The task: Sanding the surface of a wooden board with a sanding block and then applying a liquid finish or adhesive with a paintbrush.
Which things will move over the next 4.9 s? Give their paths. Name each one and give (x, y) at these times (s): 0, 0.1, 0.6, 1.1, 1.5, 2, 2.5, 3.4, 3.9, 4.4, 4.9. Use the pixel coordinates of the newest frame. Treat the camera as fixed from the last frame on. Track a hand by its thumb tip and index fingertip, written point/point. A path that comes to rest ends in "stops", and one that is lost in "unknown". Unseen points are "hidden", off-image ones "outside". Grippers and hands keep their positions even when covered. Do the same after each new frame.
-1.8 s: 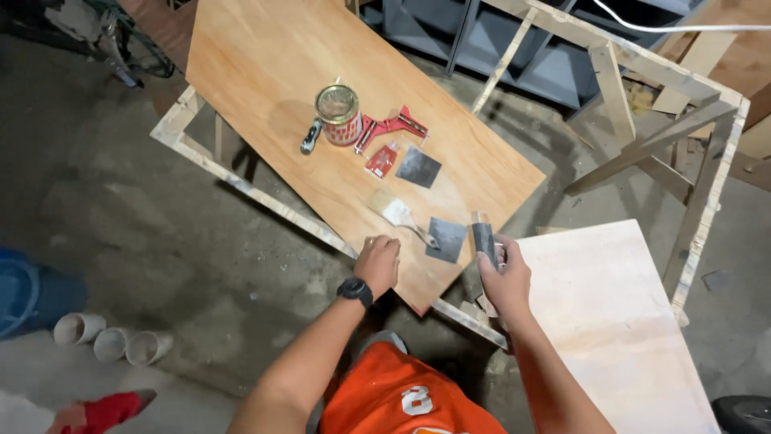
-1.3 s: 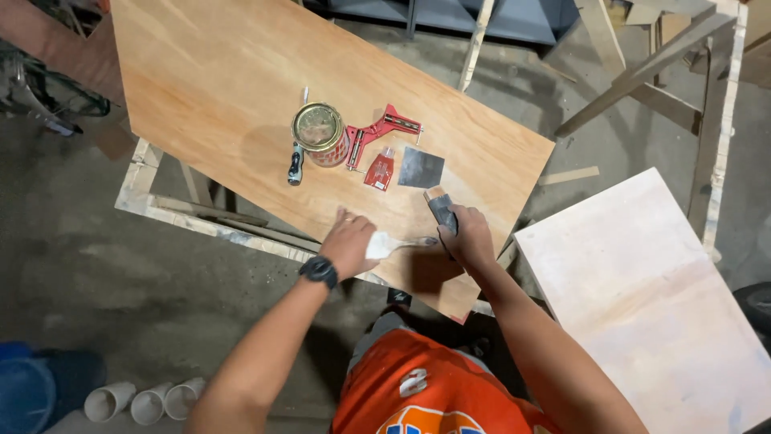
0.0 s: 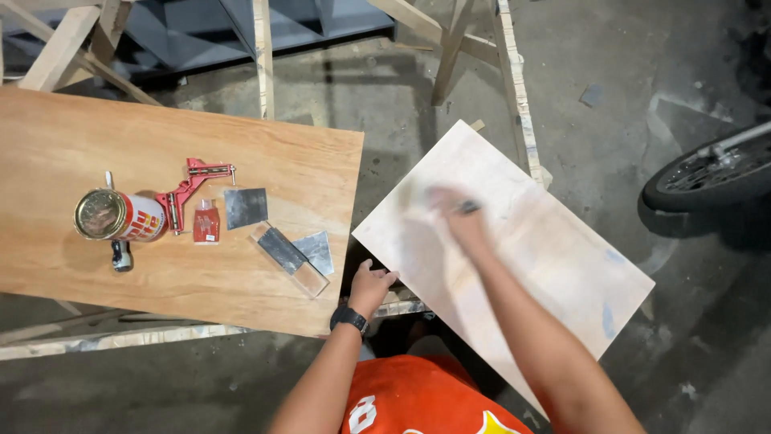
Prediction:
white paintbrush: (436, 201) (388, 236) (446, 182) (464, 169) (532, 149) (474, 202) (446, 263) (579, 199) (614, 195) (600, 212) (520, 259)
left hand: (396, 273)/(367, 261) (403, 265)/(373, 260) (398, 269)/(373, 264) (367, 260)/(376, 266) (382, 250)/(369, 260) (382, 255)/(373, 258) (383, 256)/(373, 259) (377, 259)/(365, 262) (391, 268)/(377, 270) stops
right hand: (437, 201)/(434, 192) (389, 239)/(386, 227) (439, 185)/(440, 174) (466, 173)/(462, 165) (529, 145)/(532, 140) (480, 207)/(480, 201) (442, 271)/(439, 259) (552, 208)/(555, 199) (604, 195)/(612, 186) (595, 208)/(598, 201) (519, 263)/(515, 249)

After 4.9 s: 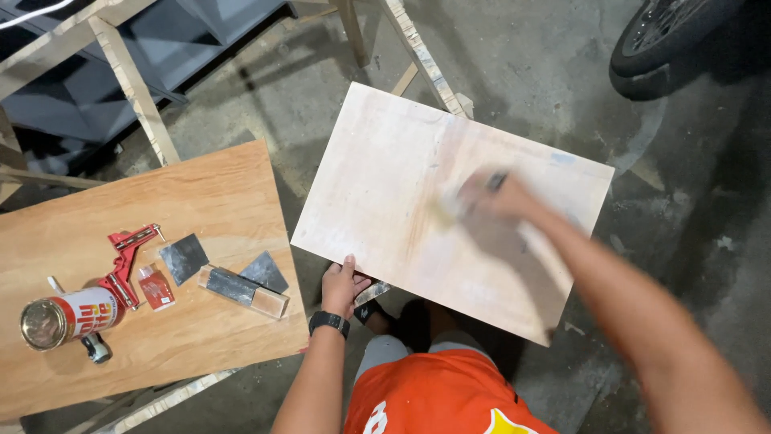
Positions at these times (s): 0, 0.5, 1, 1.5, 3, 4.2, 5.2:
white paintbrush: (463, 201) (469, 251) (458, 265) (528, 178) (552, 224) (541, 293) (651, 162)
left hand: (349, 257)/(348, 259) (354, 259)/(333, 261) (393, 235)/(375, 214) (431, 266)/(391, 217) (430, 265)/(392, 216) (443, 280)/(417, 227) (443, 282)/(416, 227)
right hand: (468, 204)/(462, 191) (473, 252)/(467, 241) (457, 269)/(451, 262) (534, 178)/(525, 172) (559, 218)/(557, 213) (542, 292)/(534, 285) (637, 169)/(643, 161)

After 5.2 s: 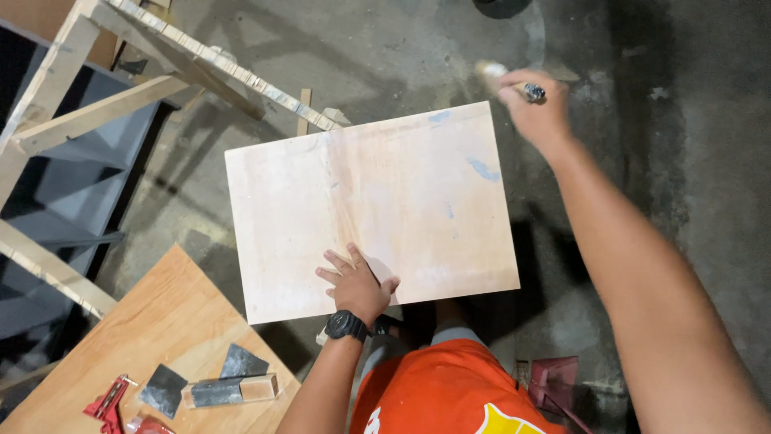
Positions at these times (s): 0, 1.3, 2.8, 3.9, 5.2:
wooden sanding block wrapped in dark sandpaper: (230, 391) (230, 391) (230, 391) (231, 383) (409, 270)
white paintbrush: (506, 81) (434, 135) (244, 414) outside outside
left hand: (396, 283)/(348, 247) (386, 297)/(356, 267) (263, 394)/(257, 378) outside (427, 276)/(423, 254)
right hand: (500, 93)/(499, 84) (435, 136)/(429, 134) (378, 302)/(371, 292) (255, 380)/(231, 368) (421, 277)/(417, 257)

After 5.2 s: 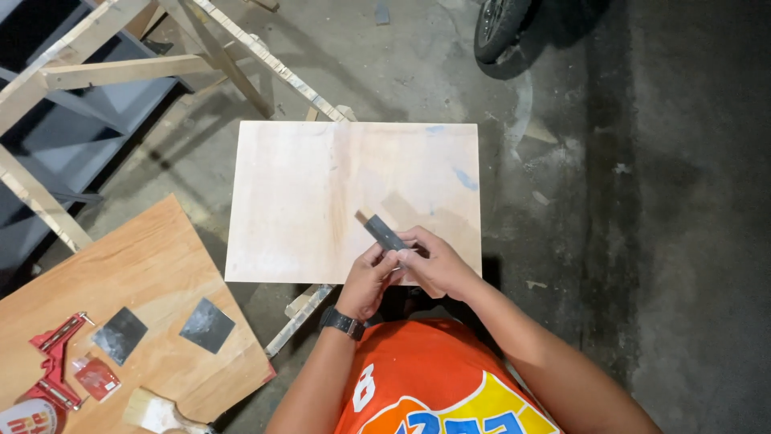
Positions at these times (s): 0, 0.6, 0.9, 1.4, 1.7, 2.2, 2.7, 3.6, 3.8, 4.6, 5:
wooden sanding block wrapped in dark sandpaper: (389, 240) (427, 145) (399, 108) (424, 104) (468, 127) (449, 197) (444, 210) (447, 291) (436, 293) (439, 274) (441, 271)
pale rectangular plywood board: (354, 201) (354, 201) (355, 208) (376, 205) (363, 165) (357, 156) (353, 156) (356, 162) stops
left hand: (403, 246)/(403, 231) (388, 281)/(386, 303) (372, 272)/(387, 283) (363, 277)/(363, 293) (318, 219)/(314, 218) (283, 163)/(272, 157) (289, 172)/(277, 161) (403, 280)/(368, 205) (405, 280)/(368, 204) (399, 277)/(366, 205) (394, 280)/(365, 207)
right hand: (398, 249)/(397, 235) (428, 157)/(433, 151) (402, 118)/(412, 113) (426, 110)/(430, 109) (466, 128)/(474, 125) (448, 194)/(456, 200) (443, 208)/(451, 209) (450, 282)/(448, 275) (437, 287)/(438, 276) (440, 263)/(442, 254) (443, 261)/(445, 252)

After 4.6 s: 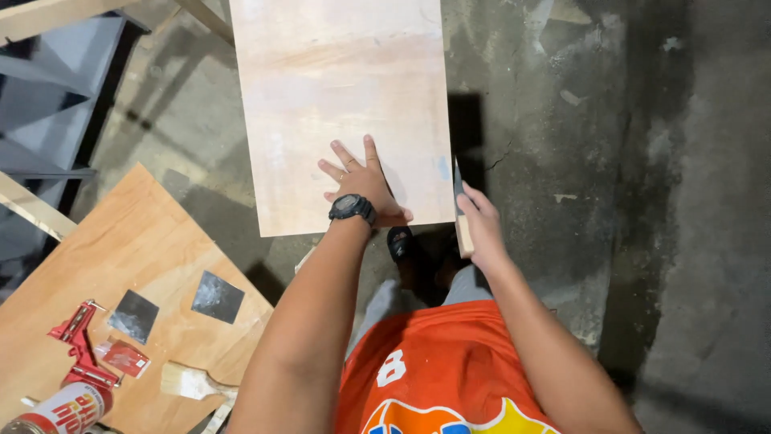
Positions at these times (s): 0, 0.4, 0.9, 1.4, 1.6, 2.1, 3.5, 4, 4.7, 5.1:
wooden sanding block wrapped in dark sandpaper: (461, 207) (464, 204) (465, 208) (465, 213) (466, 221) (462, 214) (460, 217) (462, 215) (461, 220) (463, 226)
right hand: (462, 195)/(463, 183) (464, 193)/(466, 180) (467, 200)/(468, 188) (464, 202)/(466, 189) (467, 211)/(467, 200) (462, 204)/(463, 193) (459, 200)/(460, 188) (461, 202)/(463, 191) (460, 211)/(461, 200) (463, 217)/(463, 205)

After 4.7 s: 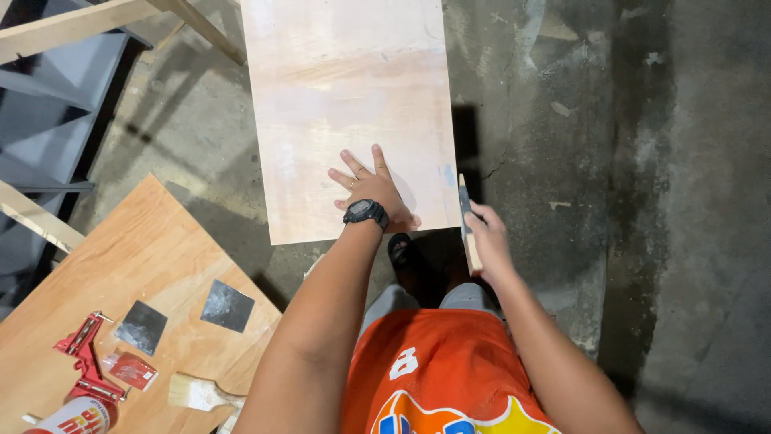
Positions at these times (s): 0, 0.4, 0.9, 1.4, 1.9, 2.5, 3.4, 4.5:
wooden sanding block wrapped in dark sandpaper: (467, 223) (470, 229) (467, 211) (466, 208) (464, 213) (460, 231) (457, 217) (465, 197)
left hand: (419, 230)/(372, 149) (420, 229)/(372, 147) (420, 229)/(373, 147) (420, 227)/(372, 146) (425, 224)/(375, 144) (434, 220)/(374, 145) (431, 222)/(373, 144) (431, 226)/(376, 147)
right hand: (467, 214)/(467, 204) (470, 220)/(469, 208) (467, 201)/(467, 191) (464, 196)/(464, 185) (464, 203)/(465, 193) (457, 221)/(458, 209) (458, 207)/(458, 196) (464, 187)/(464, 177)

